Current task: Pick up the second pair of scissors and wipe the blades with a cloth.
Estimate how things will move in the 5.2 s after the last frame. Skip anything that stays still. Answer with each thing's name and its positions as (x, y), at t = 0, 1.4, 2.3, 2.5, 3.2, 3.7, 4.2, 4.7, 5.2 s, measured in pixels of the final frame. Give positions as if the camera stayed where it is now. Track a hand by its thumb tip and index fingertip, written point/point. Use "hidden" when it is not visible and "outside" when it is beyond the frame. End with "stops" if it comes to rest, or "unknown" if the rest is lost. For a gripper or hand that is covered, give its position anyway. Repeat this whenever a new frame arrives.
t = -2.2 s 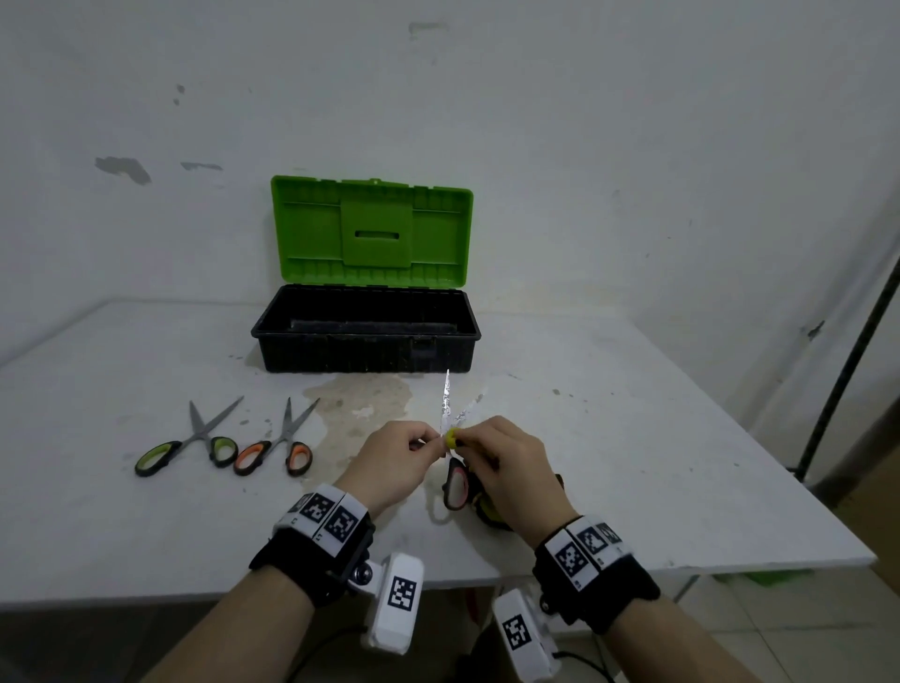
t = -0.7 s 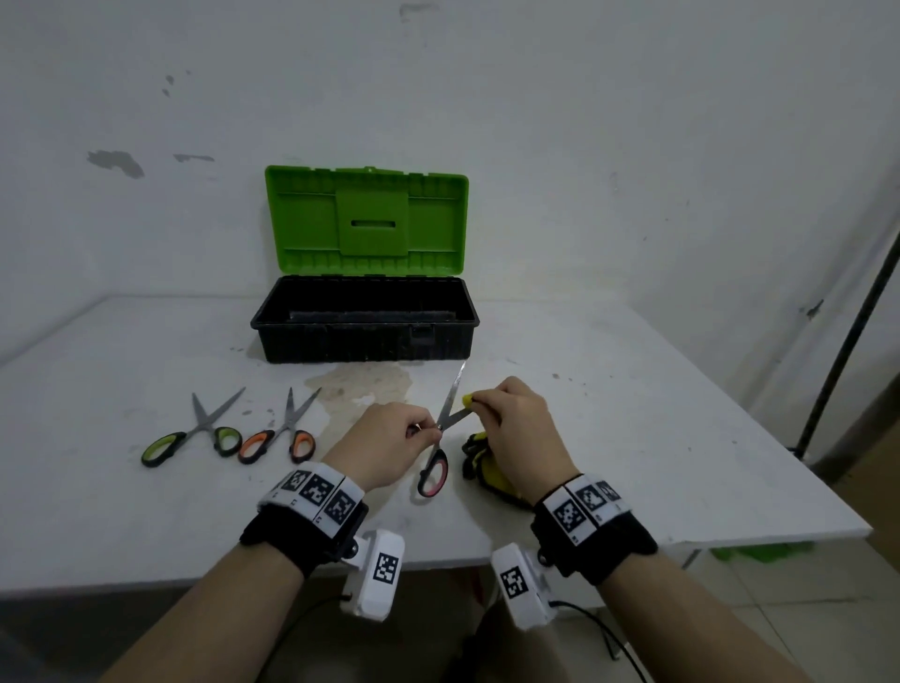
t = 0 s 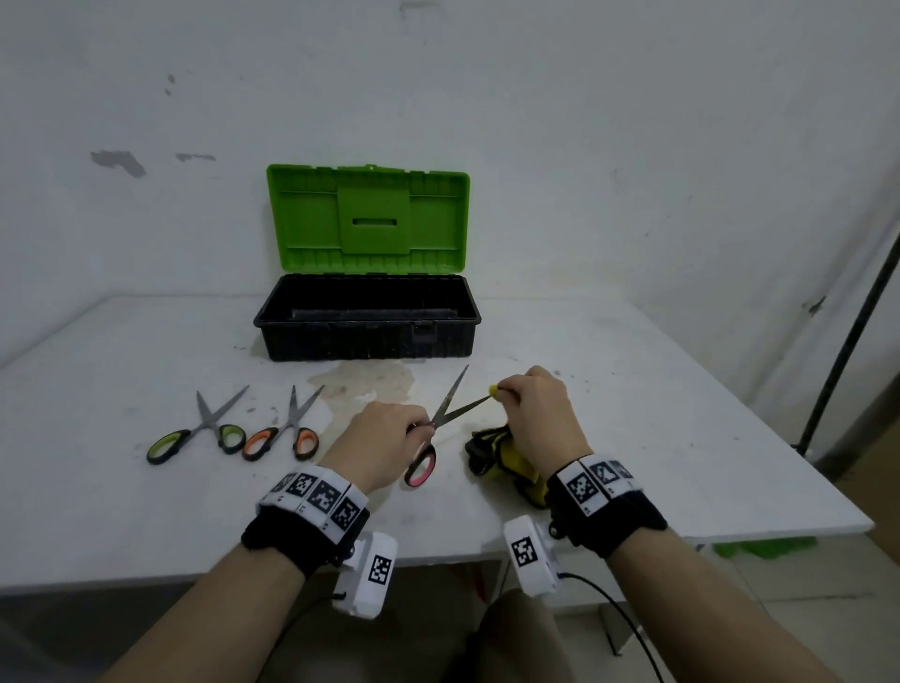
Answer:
red-and-black handled scissors: (436, 424) (438, 448) (438, 457) (442, 454) (444, 462) (444, 455) (440, 458) (447, 448) (437, 445)
yellow-and-black cloth: (503, 460) (480, 485) (495, 458) (484, 488) (495, 466) (497, 457) (478, 489) (487, 488) (481, 503)
left hand: (431, 420)/(427, 436) (441, 443)/(432, 460) (440, 448)/(437, 461) (443, 449)/(439, 461) (441, 453)/(439, 468) (445, 451)/(438, 467) (445, 445)/(436, 464) (442, 427)/(443, 447) (426, 429)/(432, 448)
right hand: (499, 385)/(494, 393) (452, 436)/(438, 433) (475, 391)/(467, 389) (454, 429)/(443, 428) (473, 396)/(467, 397) (477, 382)/(473, 383) (447, 438)/(445, 427) (452, 421)/(447, 419) (438, 444)/(431, 444)

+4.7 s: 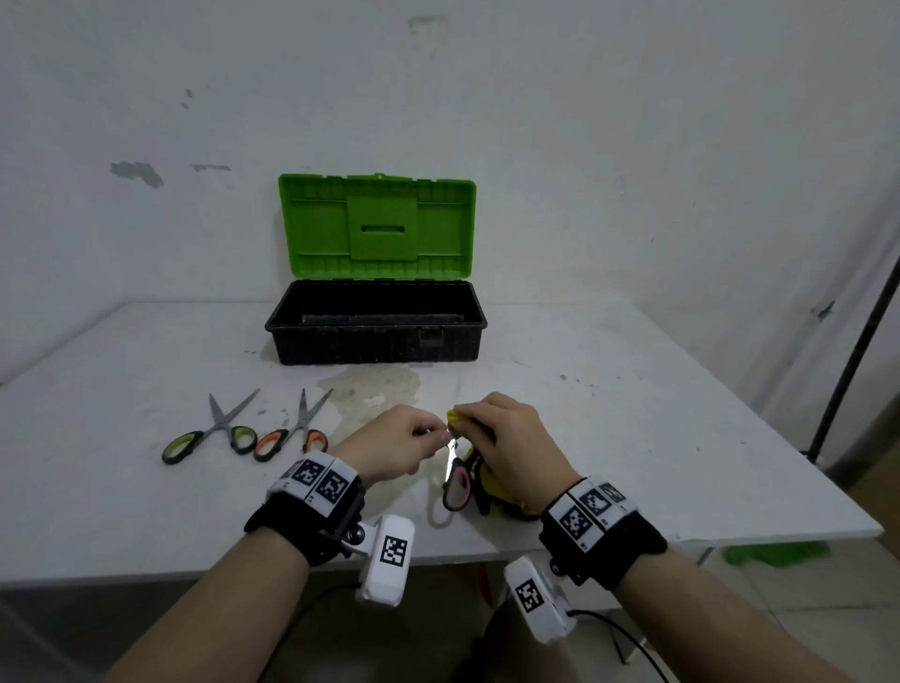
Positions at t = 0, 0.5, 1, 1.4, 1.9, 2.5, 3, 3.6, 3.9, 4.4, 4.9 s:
red-and-black handled scissors: (453, 449) (443, 446) (449, 437) (455, 436) (459, 441) (448, 435) (451, 431) (463, 408) (467, 405) (463, 407) (452, 401)
yellow-and-black cloth: (492, 489) (486, 504) (497, 491) (501, 478) (498, 483) (497, 514) (493, 492) (483, 497) (488, 490) (491, 500) (507, 475)
left hand: (448, 429)/(449, 448) (433, 431)/(438, 450) (444, 429)/(444, 451) (449, 431)/(454, 451) (451, 432)/(457, 451) (442, 432)/(445, 455) (430, 423)/(438, 428) (434, 406)/(436, 418) (436, 406)/(437, 419) (432, 404)/(432, 417) (418, 400)/(424, 409)
right hand: (458, 422)/(453, 420) (444, 445)/(438, 445) (452, 437)/(446, 438) (469, 403)/(460, 408) (464, 414)/(461, 427) (452, 461)/(450, 468) (456, 427)/(454, 429) (448, 436)/(443, 442) (458, 420)/(459, 429) (463, 438)/(464, 446) (491, 397)/(491, 402)

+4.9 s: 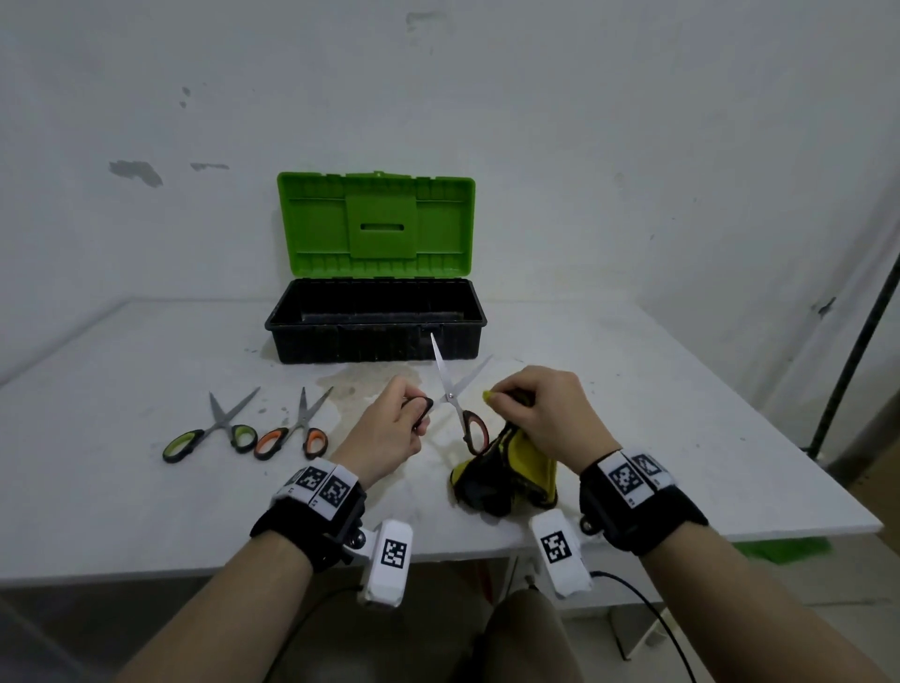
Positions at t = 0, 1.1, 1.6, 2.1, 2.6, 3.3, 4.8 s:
red-and-black handled scissors: (451, 399) (441, 414) (423, 414) (416, 409) (423, 419) (437, 427) (443, 424)
yellow-and-black cloth: (506, 472) (495, 489) (498, 488) (496, 489) (487, 497) (502, 494) (506, 465)
left hand: (417, 398)/(423, 407) (451, 406)/(429, 397) (435, 394)/(421, 413) (426, 390)/(428, 404) (421, 400)/(440, 405) (435, 423)/(431, 433) (442, 418)/(444, 432)
right hand: (491, 395)/(490, 399) (472, 424)/(452, 412) (475, 420)/(458, 409) (474, 422)/(458, 412) (459, 445)/(446, 437) (482, 443)/(481, 441) (490, 377)/(487, 377)

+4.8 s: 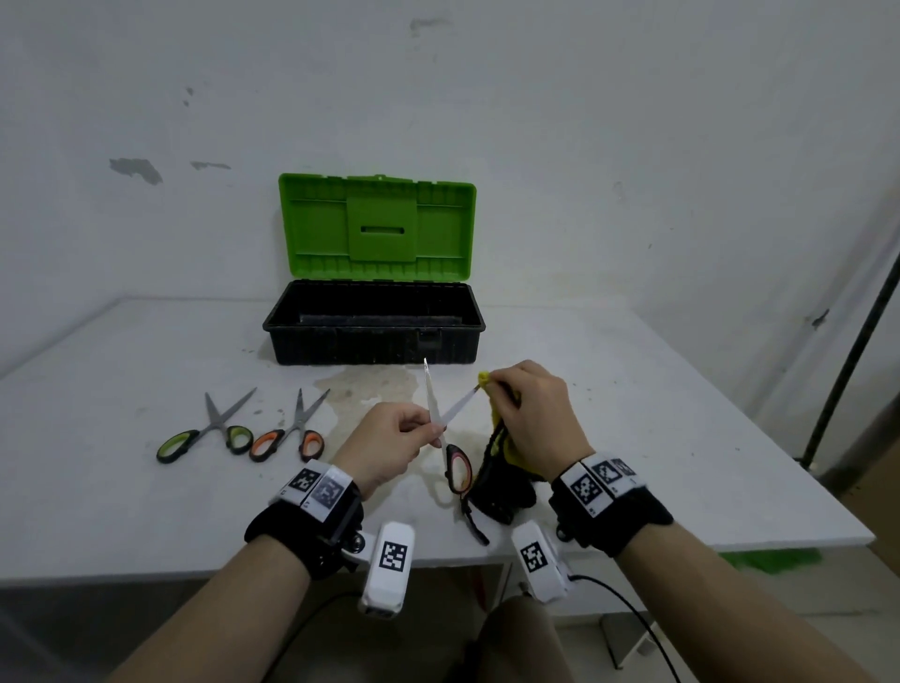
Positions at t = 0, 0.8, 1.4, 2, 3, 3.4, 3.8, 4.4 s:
red-and-black handled scissors: (440, 428) (439, 433) (436, 438) (435, 448) (440, 453) stops
yellow-and-black cloth: (503, 470) (498, 479) (501, 479) (515, 461) (485, 495) (484, 468) (484, 486) (486, 485)
left hand: (439, 422)/(441, 437) (441, 432)/(439, 450) (436, 436)/(437, 455) (432, 445)/(432, 458) (439, 449)/(435, 452) (443, 453)/(441, 454) (441, 451)/(443, 447) (440, 449)/(443, 444)
right hand: (488, 382)/(485, 382) (479, 396)/(475, 404) (493, 387)/(491, 400) (535, 369)/(529, 373) (444, 447)/(432, 438) (468, 387)/(458, 386) (458, 423)/(444, 424) (460, 411)/(448, 412)

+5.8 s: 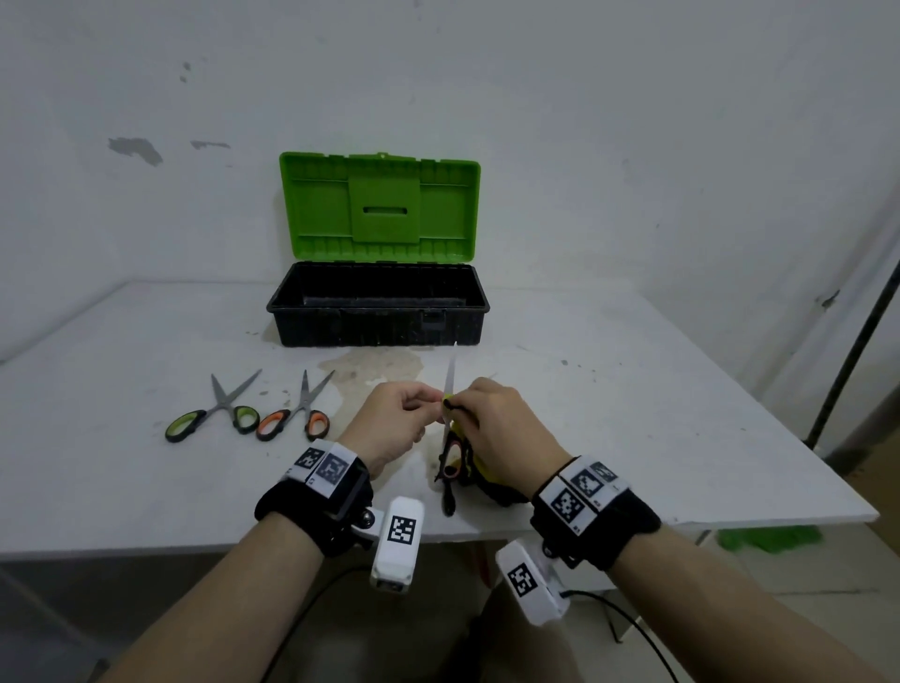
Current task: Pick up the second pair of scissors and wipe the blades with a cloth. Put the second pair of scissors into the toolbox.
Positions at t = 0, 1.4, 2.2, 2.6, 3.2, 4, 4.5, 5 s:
red-and-black handled scissors: (447, 415) (441, 413) (443, 392) (418, 382) (436, 377) (442, 338) (420, 315) (443, 252)
yellow-and-black cloth: (481, 475) (481, 476) (478, 478) (509, 445) (521, 428) (498, 427) stops
left hand: (442, 404)/(448, 402) (432, 416)/(451, 415) (430, 391)/(449, 386) (406, 381)/(428, 379) (422, 378)/(443, 371) (419, 366)/(421, 355) (410, 345)/(407, 338) (306, 257)/(309, 255)
right hand: (455, 405)/(445, 412) (452, 412)/(448, 418) (450, 407)/(444, 413) (507, 371)/(499, 369) (507, 374)/(507, 365) (452, 356)/(452, 376) (415, 337)/(436, 347) (436, 262)/(455, 283)

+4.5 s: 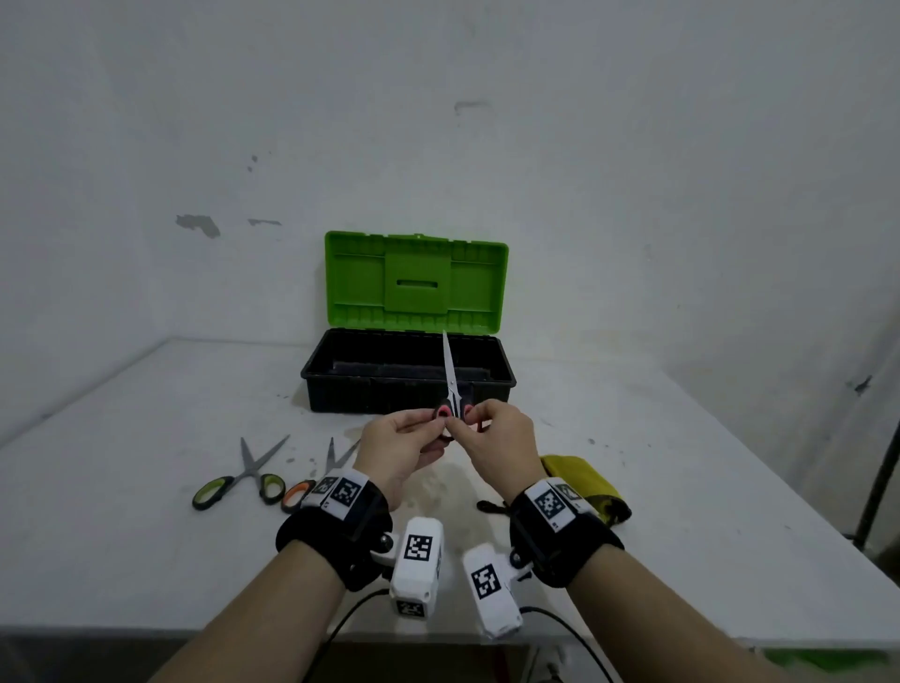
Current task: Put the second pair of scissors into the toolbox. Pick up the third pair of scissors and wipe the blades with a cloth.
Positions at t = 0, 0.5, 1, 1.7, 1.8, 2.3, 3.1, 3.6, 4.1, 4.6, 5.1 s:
red-and-black handled scissors: (453, 393) (474, 329) hidden hidden hidden hidden hidden hidden hidden hidden hidden
yellow-and-black cloth: (579, 486) (579, 486) (579, 486) (579, 486) (579, 486) (579, 486) (523, 477) (497, 519) (474, 501) (481, 510) (496, 509)
orange-and-black handled scissors: (326, 475) (326, 475) (326, 475) (326, 475) (326, 475) (326, 478) (353, 467) (419, 477) (450, 494) (451, 484) (454, 493)
left hand: (441, 422)/(438, 414) (345, 330)/(347, 327) (311, 354)/(316, 358) (306, 353)/(312, 354) (306, 359)/(308, 358) (330, 451)/(326, 454) (338, 468)/(347, 469) (417, 477)/(412, 490) (446, 485)/(445, 500) (449, 472)/(453, 491) (450, 485)/(451, 507)
right hand: (447, 415)/(467, 426) (467, 339)/(485, 359) (415, 372)/(437, 369) (417, 378)/(434, 380) (422, 364)/(439, 367) (540, 445)/(532, 441) (530, 426)/(530, 432) (481, 472)/(472, 467) (452, 479)/(459, 463) (467, 485)/(463, 467) (499, 452)/(487, 448)

